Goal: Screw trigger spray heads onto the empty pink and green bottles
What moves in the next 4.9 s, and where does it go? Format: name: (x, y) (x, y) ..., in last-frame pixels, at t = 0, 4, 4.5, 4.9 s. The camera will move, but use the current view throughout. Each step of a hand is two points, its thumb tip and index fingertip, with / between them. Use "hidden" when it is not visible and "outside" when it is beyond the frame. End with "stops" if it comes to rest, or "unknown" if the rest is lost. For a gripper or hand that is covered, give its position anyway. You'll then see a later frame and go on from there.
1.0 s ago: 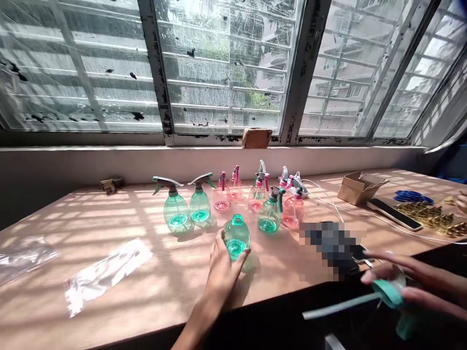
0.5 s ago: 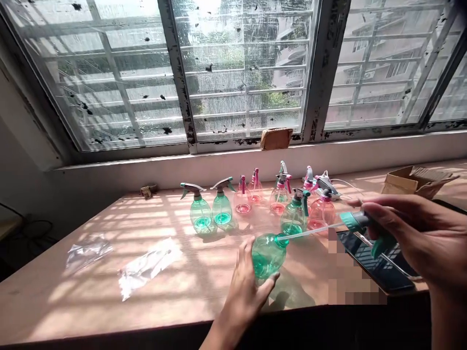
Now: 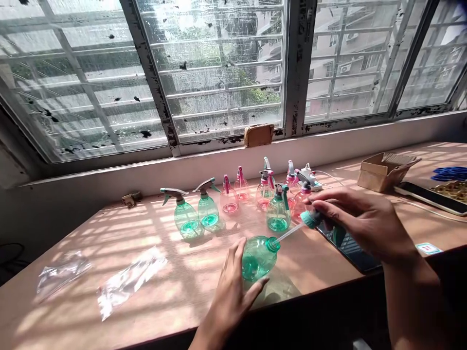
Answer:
grey and teal trigger spray head: (326, 223) outside outside (265, 295)
right hand: (311, 205)/(309, 204) (273, 344)/outside (272, 329)/(263, 341) unknown

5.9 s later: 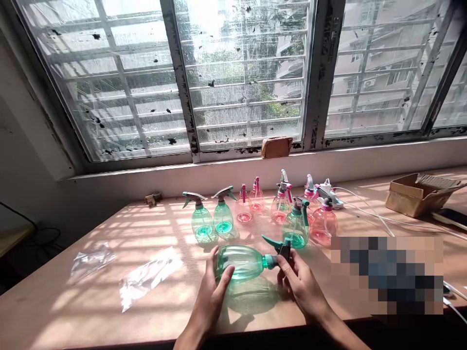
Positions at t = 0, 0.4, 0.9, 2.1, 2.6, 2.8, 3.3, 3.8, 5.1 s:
green translucent bottle: (240, 263) (243, 261) (246, 271) (261, 286) (254, 275) (255, 267) (263, 233) stops
grey and teal trigger spray head: (282, 253) (290, 254) (293, 261) (305, 257) (246, 245) (248, 235) (261, 201) stops
left hand: (229, 264)/(221, 248) (216, 261)/(219, 245) (230, 281)/(227, 249) (255, 329)/(241, 268) (251, 302)/(240, 260) (251, 297)/(240, 256) (259, 313)/(258, 274) (258, 313)/(258, 273) (259, 315)/(257, 277)
right hand: (276, 255)/(277, 265) (282, 259)/(279, 266) (285, 263)/(277, 272) (307, 263)/(290, 247) (262, 299)/(249, 270) (264, 287)/(248, 264) (258, 282)/(257, 262) (257, 289)/(254, 268) (263, 242)/(272, 218)

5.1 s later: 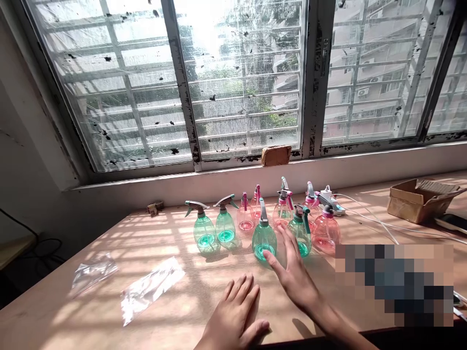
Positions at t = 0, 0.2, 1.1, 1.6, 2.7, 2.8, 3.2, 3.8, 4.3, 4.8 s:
green translucent bottle: (264, 243) (261, 241) (266, 302) (260, 300) (258, 292) (258, 302) (260, 290) (236, 274) (210, 272) (212, 268)
grey and teal trigger spray head: (263, 211) (260, 211) (311, 272) (298, 275) (298, 269) (299, 270) (298, 263) (302, 265) (290, 274) (268, 283)
left hand: (264, 328)/(260, 287) (262, 326)/(262, 287) (257, 324)/(242, 286) (261, 335)/(240, 280) (234, 306)/(243, 272) (227, 305)/(242, 269) (249, 324)/(238, 271) (218, 273)/(221, 260) (212, 281)/(202, 262) (236, 294)/(246, 297)
right hand: (266, 250)/(274, 226) (253, 222)/(259, 211) (309, 284)/(292, 274) (291, 266)/(283, 274) (291, 267)/(295, 292) (290, 269)/(296, 295) (290, 265)/(291, 284) (293, 264)/(284, 278) (290, 272)/(285, 258) (278, 284)/(270, 273)

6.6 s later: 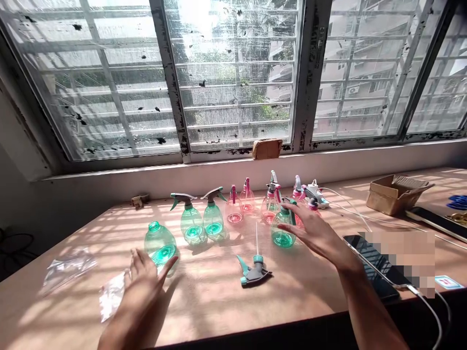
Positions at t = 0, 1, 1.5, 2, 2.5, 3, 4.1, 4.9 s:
green translucent bottle: (283, 230) (234, 256) (238, 265) (209, 262) (228, 261) (217, 277) (171, 266) (157, 259)
grey and teal trigger spray head: (288, 205) (319, 229) (289, 243) (272, 249) (300, 265) (296, 260) (278, 256) (278, 271)
right hand: (282, 217)/(279, 207) (325, 250)/(333, 216) (285, 240)/(274, 245) (263, 243)/(266, 266) (289, 246)/(276, 243) (281, 244)/(276, 236) (272, 241)/(276, 249) (275, 218)/(278, 219)

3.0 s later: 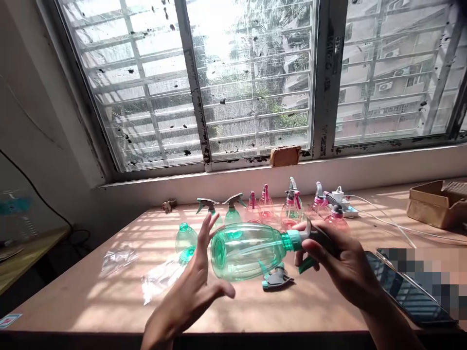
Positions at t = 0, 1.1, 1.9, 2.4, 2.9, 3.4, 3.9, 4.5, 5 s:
green translucent bottle: (248, 251) (207, 250) (203, 239) stops
grey and teal trigger spray head: (311, 243) (299, 255) (300, 267) stops
pink translucent bottle: (336, 226) (336, 226) (336, 226) (336, 226) (255, 234) (246, 249) (250, 267) (252, 252) (232, 286)
grey and pink trigger spray head: (334, 204) (334, 204) (334, 204) (331, 205) (300, 208) (295, 219) (303, 241) (307, 234) (302, 267)
left hand: (231, 282)/(214, 215) (210, 249)/(201, 227) (201, 239)/(188, 220) (216, 250)/(211, 225) (253, 258)/(222, 213) (251, 281)/(211, 215) (254, 310)/(227, 234) (236, 274)/(232, 230) (205, 282)/(217, 252)
right hand: (301, 240)/(296, 236) (293, 245)/(299, 253) (297, 222)/(300, 223) (339, 209)/(330, 207) (305, 218)/(318, 224) (293, 224)/(293, 248) (291, 231)/(298, 259) (294, 222)/(295, 244) (285, 276)/(279, 264)

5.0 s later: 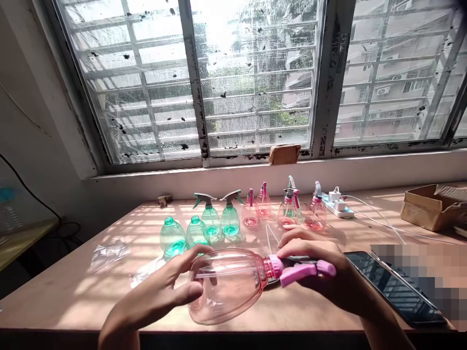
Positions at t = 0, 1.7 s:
pink translucent bottle: (228, 285) (149, 243)
grey and pink trigger spray head: (301, 267) (288, 277)
left hand: (199, 282)/(212, 250) (144, 235)/(118, 229)
right hand: (283, 276)/(278, 264) (290, 217)/(286, 203)

